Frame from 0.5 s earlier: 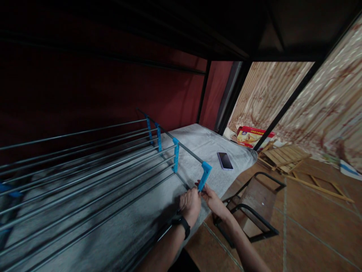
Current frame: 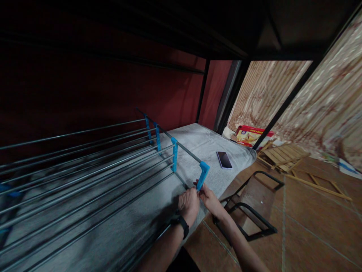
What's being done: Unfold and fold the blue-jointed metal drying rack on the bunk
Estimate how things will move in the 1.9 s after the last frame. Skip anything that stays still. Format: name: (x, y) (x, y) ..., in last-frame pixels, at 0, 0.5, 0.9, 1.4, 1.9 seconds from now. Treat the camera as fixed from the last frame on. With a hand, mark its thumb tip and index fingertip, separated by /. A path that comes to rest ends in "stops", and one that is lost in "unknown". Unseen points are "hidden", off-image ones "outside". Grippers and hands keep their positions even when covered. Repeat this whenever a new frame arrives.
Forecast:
metal drying rack with blue joints: (106, 172) (107, 171) (108, 172) (98, 186) (89, 200)
right hand: (200, 195)/(193, 185) (200, 197)/(193, 184) (200, 199)/(193, 185) (199, 198)/(196, 183) (190, 203)/(185, 197)

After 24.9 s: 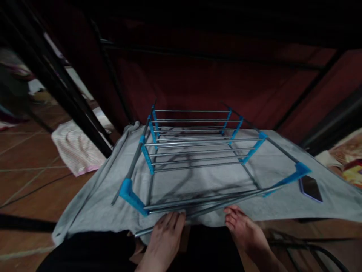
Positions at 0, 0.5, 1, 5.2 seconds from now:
gray metal rod: (206, 211) (210, 203) (213, 201) (211, 200)
left hand: (175, 226)/(185, 217) (182, 213)/(192, 200) (186, 209)/(195, 196) (197, 204)/(207, 200)
right hand: (237, 214)/(231, 210) (229, 199)/(228, 198) (228, 197)/(227, 197) (143, 215)/(142, 208)

